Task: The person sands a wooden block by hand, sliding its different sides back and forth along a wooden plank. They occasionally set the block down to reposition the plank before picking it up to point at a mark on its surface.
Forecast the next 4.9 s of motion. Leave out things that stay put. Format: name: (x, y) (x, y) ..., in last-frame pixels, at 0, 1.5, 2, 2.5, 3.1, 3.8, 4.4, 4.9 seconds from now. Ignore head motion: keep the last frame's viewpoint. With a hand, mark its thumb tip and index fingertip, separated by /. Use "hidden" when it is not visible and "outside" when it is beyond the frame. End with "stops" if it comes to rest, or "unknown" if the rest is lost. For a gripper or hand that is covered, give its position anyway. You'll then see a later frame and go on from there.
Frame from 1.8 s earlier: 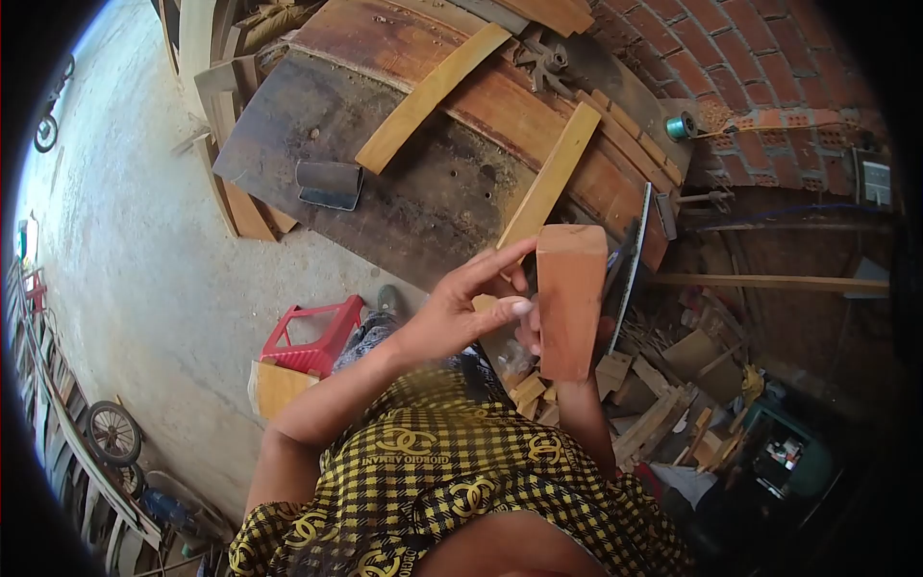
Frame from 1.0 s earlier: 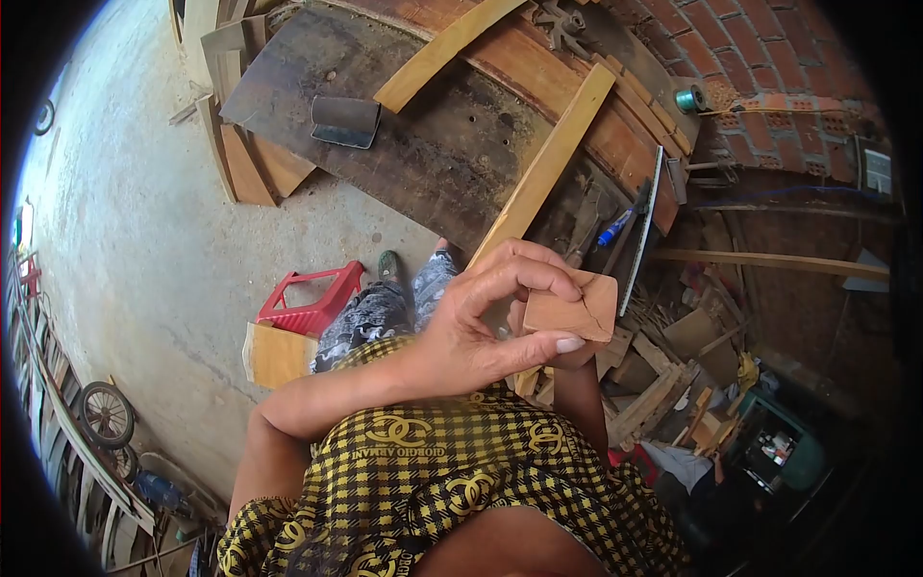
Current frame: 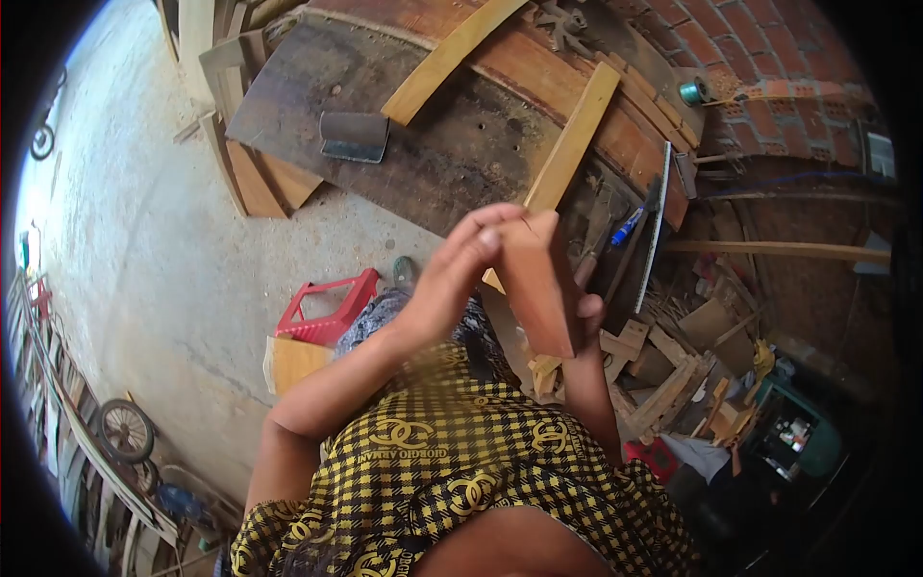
reddish wooden block: (539, 284) (536, 228) (562, 172) (541, 206) (593, 101) (547, 207) (592, 102) (551, 186)
left hand: (493, 231)/(518, 216) (486, 291)/(502, 230) (488, 287)/(501, 226) (488, 289)/(503, 230) (488, 290)/(503, 229) (486, 289)/(503, 237) stops
right hand: (586, 299)/(529, 254) (511, 250)/(553, 211) (571, 120)/(605, 99) (520, 208)/(572, 171) (581, 98)/(622, 76) (524, 228)/(561, 185) (584, 99)/(617, 76) (534, 195)/(569, 157)

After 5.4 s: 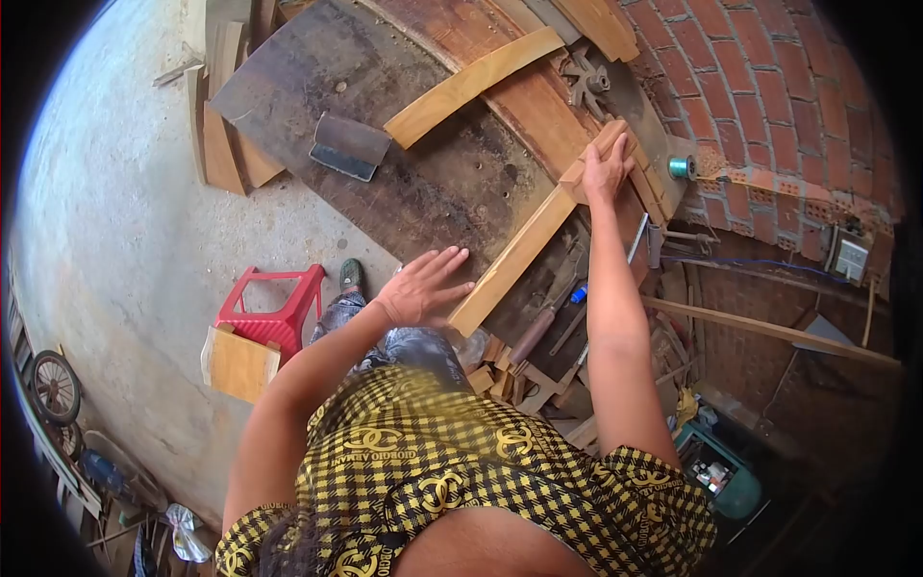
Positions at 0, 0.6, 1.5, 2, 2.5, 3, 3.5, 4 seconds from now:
reddish wooden block: (594, 159) (519, 268) (529, 258) (529, 310) (539, 349) (538, 363) (555, 385) (553, 381)
long yellow wooden plank: (535, 234) (535, 234) (535, 234) (535, 234) (549, 227) (548, 227) (556, 229) (549, 226)
left hand: (446, 324)/(473, 281) (450, 328)/(477, 287) (451, 329)/(478, 288) (449, 328)/(489, 287) (459, 343)/(500, 302) (470, 341)/(511, 303) (471, 345)/(501, 300) (463, 337)/(497, 297)
right hand: (591, 145)/(627, 134) (493, 274)/(539, 244) (501, 265)/(549, 237) (536, 308)/(560, 284) (560, 349)/(545, 331) (560, 364)/(539, 345) (576, 390)/(556, 371) (572, 385)/(552, 366)

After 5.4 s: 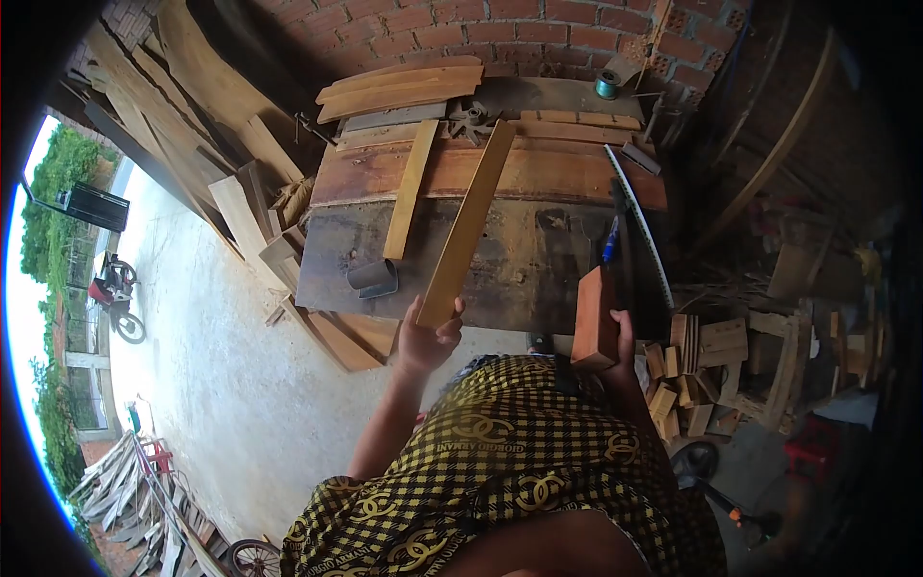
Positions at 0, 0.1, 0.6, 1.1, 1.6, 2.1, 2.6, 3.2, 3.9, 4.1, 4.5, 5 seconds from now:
reddish wooden block: (594, 317) (594, 318) (595, 317) (585, 309) (513, 234) (507, 232) (505, 234) (506, 234) (507, 233) (507, 232) (514, 247) (517, 145)
long yellow wooden plank: (470, 221) (471, 220) (497, 219) (516, 223) (519, 229) stops
left hand: (419, 297)/(452, 289) (420, 298)/(452, 291) (475, 321)/(462, 291) (509, 326)/(489, 286) (325, 381)/(336, 396) (240, 443)/(269, 468) (263, 445)/(286, 470) (292, 495)/(294, 493) (461, 332)/(450, 309) (509, 349)/(491, 301) stops
right hand: (615, 307)/(591, 306) (613, 308)/(589, 308) (612, 308)/(585, 309) (601, 295)/(575, 291) (500, 254)/(512, 213) (496, 248)/(503, 209) (492, 247)/(503, 208) (495, 247)/(505, 209) (495, 248)/(505, 209) (496, 248)/(506, 209) (504, 267)/(510, 226) (500, 150)/(515, 121)

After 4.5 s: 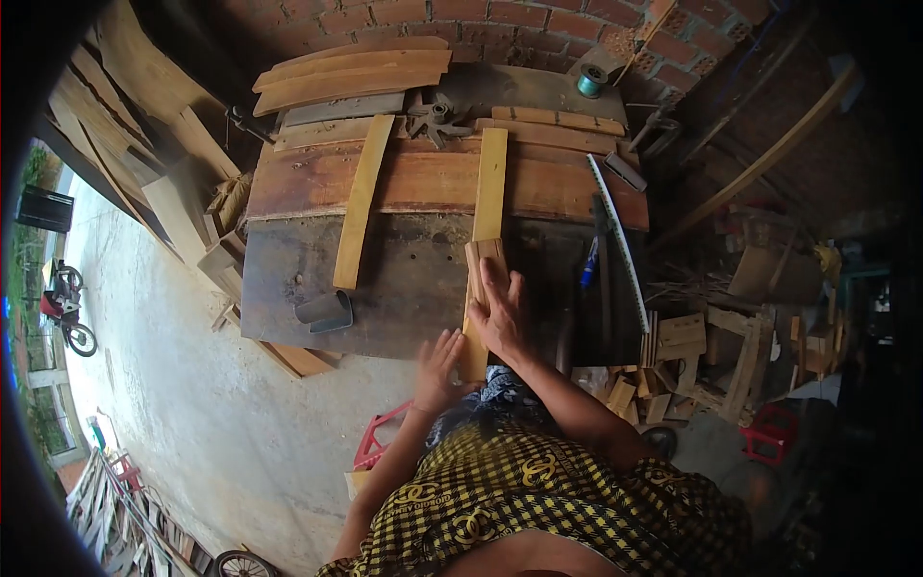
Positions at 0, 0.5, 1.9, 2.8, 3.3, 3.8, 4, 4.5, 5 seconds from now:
reddish wooden block: (489, 283) (490, 153) (487, 281) (496, 208) (484, 223) (536, 220) (518, 293) (520, 274) (517, 283)
left hand: (483, 388)/(460, 334) (481, 387)/(462, 334) (482, 388)/(459, 336) (481, 387)/(458, 336) (480, 385)/(458, 336) (482, 388)/(459, 335) (483, 388)/(461, 336) (482, 388)/(461, 338) (554, 466)/(552, 425)
right hand: (476, 303)/(485, 261) (469, 158)/(489, 123) (472, 312)/(484, 264) (477, 235)/(496, 187) (466, 244)/(480, 196) (517, 231)/(540, 189) (500, 312)/(520, 271) (500, 294)/(520, 265) (547, 526)/(564, 515)

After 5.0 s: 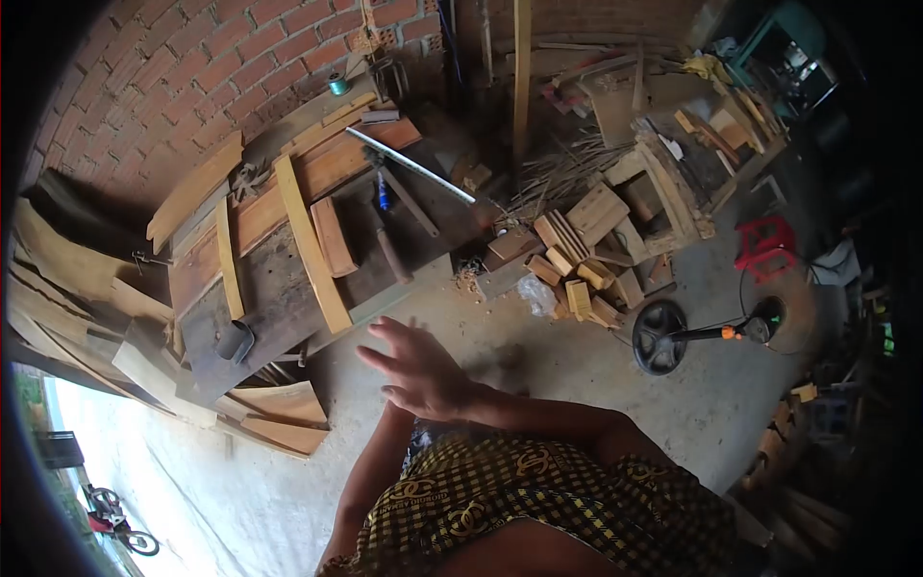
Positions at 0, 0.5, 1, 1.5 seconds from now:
left hand: (431, 352)/(413, 320) (473, 425)/(455, 410) (425, 491)/(423, 492) (461, 498)/(458, 498)
right hand: (387, 385)/(363, 349) (624, 428)/(628, 427) (601, 403)/(605, 399) (608, 397)/(603, 393)

